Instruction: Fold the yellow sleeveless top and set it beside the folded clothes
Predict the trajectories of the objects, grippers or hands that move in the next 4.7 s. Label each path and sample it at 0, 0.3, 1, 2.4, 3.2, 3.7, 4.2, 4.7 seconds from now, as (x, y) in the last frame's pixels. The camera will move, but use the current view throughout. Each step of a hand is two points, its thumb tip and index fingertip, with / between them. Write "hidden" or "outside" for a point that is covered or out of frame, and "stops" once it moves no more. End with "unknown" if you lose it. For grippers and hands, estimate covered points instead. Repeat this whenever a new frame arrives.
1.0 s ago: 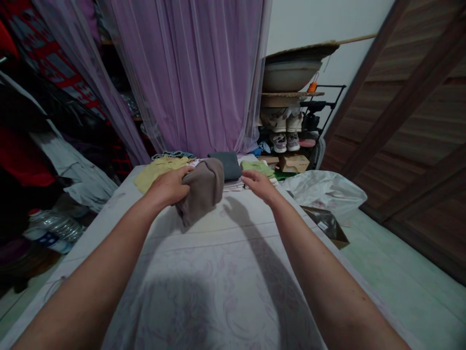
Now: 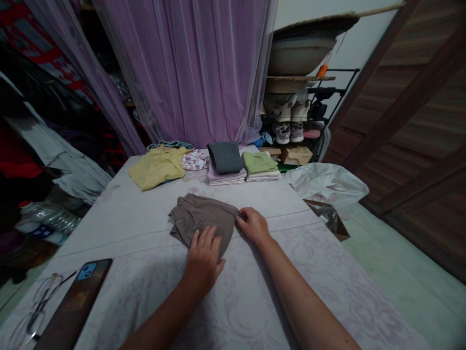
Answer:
brown shorts: (205, 218) (204, 218) (206, 218) (217, 217) (219, 218) (232, 204) (211, 215) (214, 223)
left hand: (221, 257)/(222, 240) (211, 254)/(218, 242) (217, 254)/(222, 243) (197, 216)/(193, 199) (192, 216)/(190, 206) (192, 215)/(189, 206) unknown
right hand: (239, 218)/(238, 215) (236, 214)/(233, 216) (242, 209)/(239, 209) (211, 213)/(209, 200) (238, 214)/(245, 207) (243, 194)/(243, 179) (191, 225)/(195, 218) (211, 213)/(213, 202)

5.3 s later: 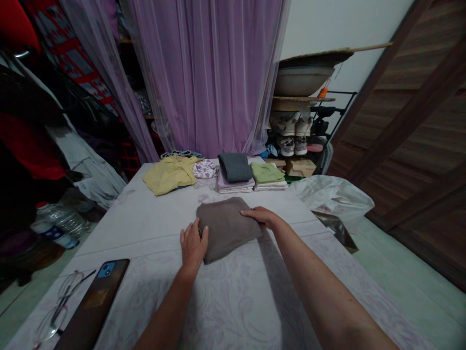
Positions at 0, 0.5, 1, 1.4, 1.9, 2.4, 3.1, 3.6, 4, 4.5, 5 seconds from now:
brown shorts: (226, 227) (227, 227) (238, 199) (245, 191) (245, 152) (237, 157) stops
left hand: (204, 228)/(200, 219) (203, 228)/(200, 219) (202, 229)/(199, 219) (203, 230)/(203, 222) (204, 233)/(206, 225) (205, 235)/(209, 227) (206, 236)/(210, 228) (206, 235)/(210, 229) (201, 231)/(205, 223) (172, 200)/(170, 196) (173, 190)/(171, 186)
right hand: (238, 212)/(243, 217) (238, 213)/(240, 208) (248, 190)/(249, 175) (255, 176)/(256, 163) (259, 152)/(264, 155) (242, 162)/(244, 163) (228, 181)/(230, 167) (238, 196)/(238, 187) (232, 218)/(227, 218) stops

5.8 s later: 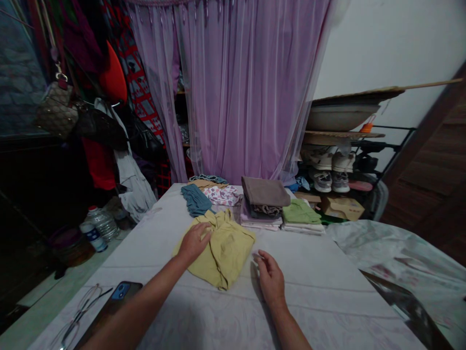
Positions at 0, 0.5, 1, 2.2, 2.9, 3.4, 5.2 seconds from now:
yellow sleeveless top: (218, 249) (218, 250) (218, 250) (218, 250) (218, 250) (222, 250) (263, 263)
blue denim shorts: (208, 179) (208, 179) (208, 179) (211, 182) (200, 215) stops
teal garment: (195, 199) (199, 201) (200, 205) (192, 230) hidden hidden hidden
tan garment: (206, 184) (206, 184) (206, 184) (202, 201) hidden hidden hidden
white and purple floral garment: (222, 195) (222, 195) (225, 194) (236, 206) stops
left hand: (210, 233)/(214, 228) (210, 195)/(204, 184) (210, 202)/(207, 201) (210, 180)/(211, 182) (203, 247)/(200, 259) (205, 253)/(211, 241) (220, 263)/(219, 254)

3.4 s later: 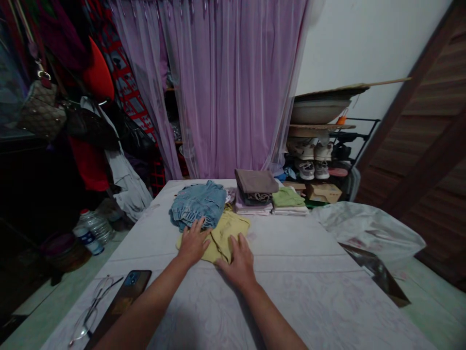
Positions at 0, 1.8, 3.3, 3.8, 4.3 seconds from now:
yellow sleeveless top: (221, 236) (257, 244) (268, 280) (274, 277) (256, 274)
left hand: (206, 240)/(210, 230) (220, 247)/(218, 240) (231, 225)/(232, 220) (240, 220)/(238, 220) (204, 222)/(201, 224)

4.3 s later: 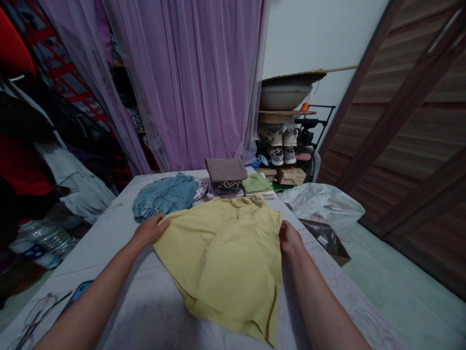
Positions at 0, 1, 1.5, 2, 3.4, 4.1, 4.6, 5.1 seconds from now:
yellow sleeveless top: (226, 261) (227, 253) (229, 252) (227, 257) (230, 168) (214, 242) (203, 238) (204, 238)
left hand: (169, 218)/(168, 220) (211, 267)/(209, 264) (206, 285)/(203, 285) (192, 285)/(190, 289) (167, 146)/(170, 145) (173, 257)/(175, 224) (159, 231)/(165, 235) (153, 217)/(155, 214)

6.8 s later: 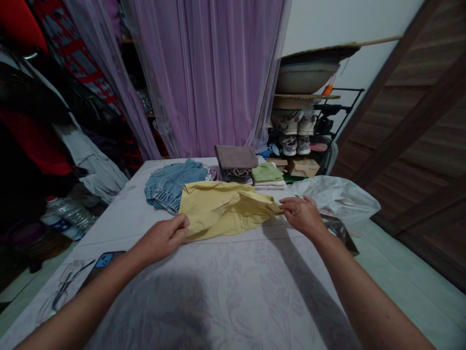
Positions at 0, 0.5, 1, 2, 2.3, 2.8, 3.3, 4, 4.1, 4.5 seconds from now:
yellow sleeveless top: (222, 208) (228, 225) (224, 225) (227, 223) (229, 224) (228, 224) (229, 218) stops
left hand: (186, 230)/(186, 233) (200, 218)/(201, 215) (194, 214)/(194, 209) (214, 243)/(212, 229) (207, 240)/(202, 227) (178, 238)/(174, 232) (189, 240)/(184, 232) (176, 212)/(176, 212) (175, 211)/(175, 211) (183, 221)/(194, 229)
right hand: (286, 210)/(277, 211) (292, 232)/(273, 215) (267, 232)/(264, 229) (231, 263)/(228, 243) (252, 252)/(248, 239) (267, 241)/(273, 231) (271, 225)/(271, 228) (296, 230)/(292, 227) (298, 222)/(296, 217) (308, 219)/(310, 218)

